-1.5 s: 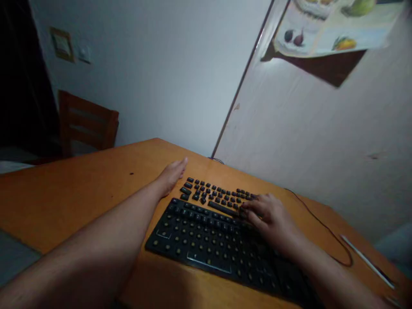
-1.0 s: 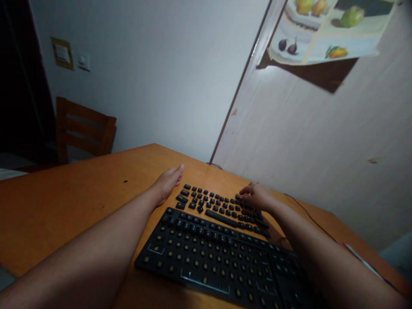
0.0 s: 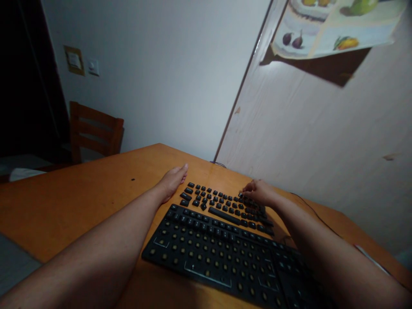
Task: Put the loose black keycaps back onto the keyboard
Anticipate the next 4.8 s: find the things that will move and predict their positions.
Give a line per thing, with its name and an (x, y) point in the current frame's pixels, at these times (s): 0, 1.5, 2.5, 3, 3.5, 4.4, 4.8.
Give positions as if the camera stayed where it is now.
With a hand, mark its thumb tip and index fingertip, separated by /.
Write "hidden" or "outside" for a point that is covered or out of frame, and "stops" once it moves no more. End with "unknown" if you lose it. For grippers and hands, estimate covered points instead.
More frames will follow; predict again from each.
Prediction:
small black keycap: (241, 195) (264, 230) (247, 221) (244, 224) (243, 224) (233, 229) (233, 229)
left hand: (189, 165)/(187, 175) (254, 214)/(255, 207) (246, 227)/(248, 221) (252, 225)/(243, 214) (257, 226)/(241, 212) (205, 189)/(199, 185) (176, 167)/(169, 165)
right hand: (244, 193)/(245, 193) (261, 227)/(264, 234) (250, 232)/(245, 226) (249, 230)/(244, 229) (249, 234)/(246, 231) (239, 237)/(237, 235) (239, 238)/(238, 238)

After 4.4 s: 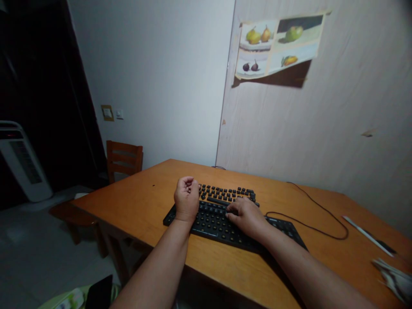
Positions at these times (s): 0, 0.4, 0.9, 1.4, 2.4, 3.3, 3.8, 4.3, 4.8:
small black keycap: (239, 189) (239, 189) (239, 189) (239, 189) (241, 189) (239, 191) (237, 192) (233, 213) (232, 213)
left hand: (197, 181)/(193, 180) (176, 169)/(173, 169) (172, 177)/(171, 176) (178, 183)/(177, 183) (180, 183)/(179, 185) stops
right hand: (229, 214)/(228, 213) (230, 215)/(229, 215) (230, 215)/(229, 217) (234, 216)/(228, 218) (242, 186)/(243, 183) unknown

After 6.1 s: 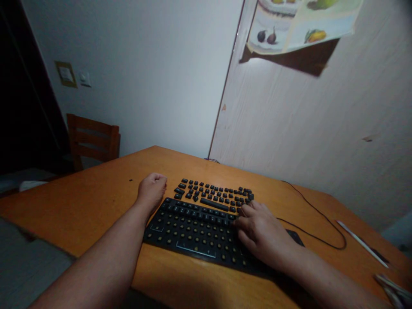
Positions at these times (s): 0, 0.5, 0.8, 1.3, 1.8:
small black keycap: (241, 189) (241, 189) (241, 189) (241, 188) (240, 202)
right hand: (240, 231)/(241, 236) (253, 188)/(250, 189) (242, 187)/(245, 186) (240, 186)/(241, 183) (240, 205)/(243, 204)

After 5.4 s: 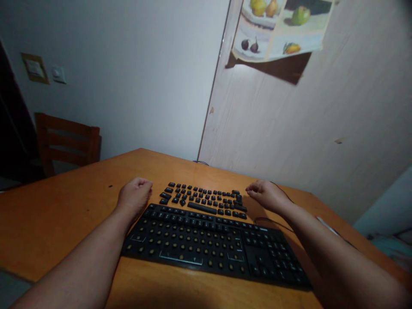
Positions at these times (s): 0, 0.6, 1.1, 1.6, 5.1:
wide black backspace keycap: (236, 192) (236, 191) (236, 191) (237, 191) (237, 227)
right hand: (249, 193)/(246, 194) (233, 190)/(233, 188) (233, 190)/(233, 188) (235, 191)/(235, 189) (241, 232)/(240, 239)

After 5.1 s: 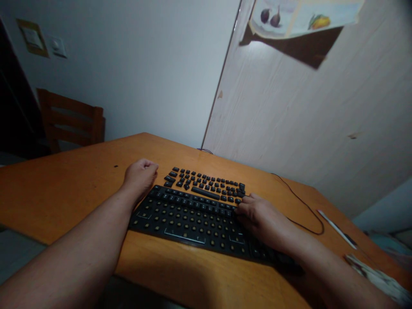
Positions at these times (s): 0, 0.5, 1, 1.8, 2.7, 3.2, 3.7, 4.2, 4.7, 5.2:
right hand: (242, 217)/(241, 224) (242, 219)/(243, 227) (253, 218)/(248, 224) (251, 222)/(246, 228) (260, 204)/(264, 207) (267, 209)/(270, 212) (284, 208)/(280, 204) (266, 252)/(260, 209) (248, 257)/(248, 211) (248, 258)/(252, 213)

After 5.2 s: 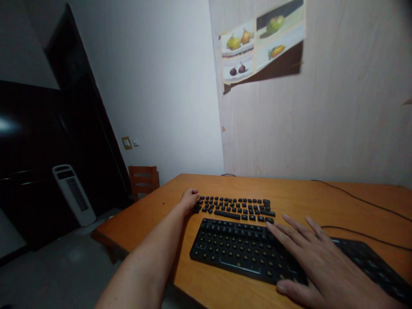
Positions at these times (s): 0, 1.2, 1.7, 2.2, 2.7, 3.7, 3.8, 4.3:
black tab keycap: (202, 197) (202, 197) (202, 198) (202, 197) (200, 197) (201, 223) (201, 224) (200, 230)
left hand: (200, 196)/(199, 194) (202, 200)/(203, 199) (202, 201)/(203, 199) (203, 201)/(204, 201) (201, 199)/(200, 201) (204, 226)/(206, 226) (203, 228)/(205, 226) (202, 232)/(204, 231)
right hand: (281, 282)/(269, 228) (281, 275)/(270, 228) (284, 278)/(271, 232) (283, 277)/(272, 232) (285, 279)/(272, 233) (282, 274)/(271, 230) stops

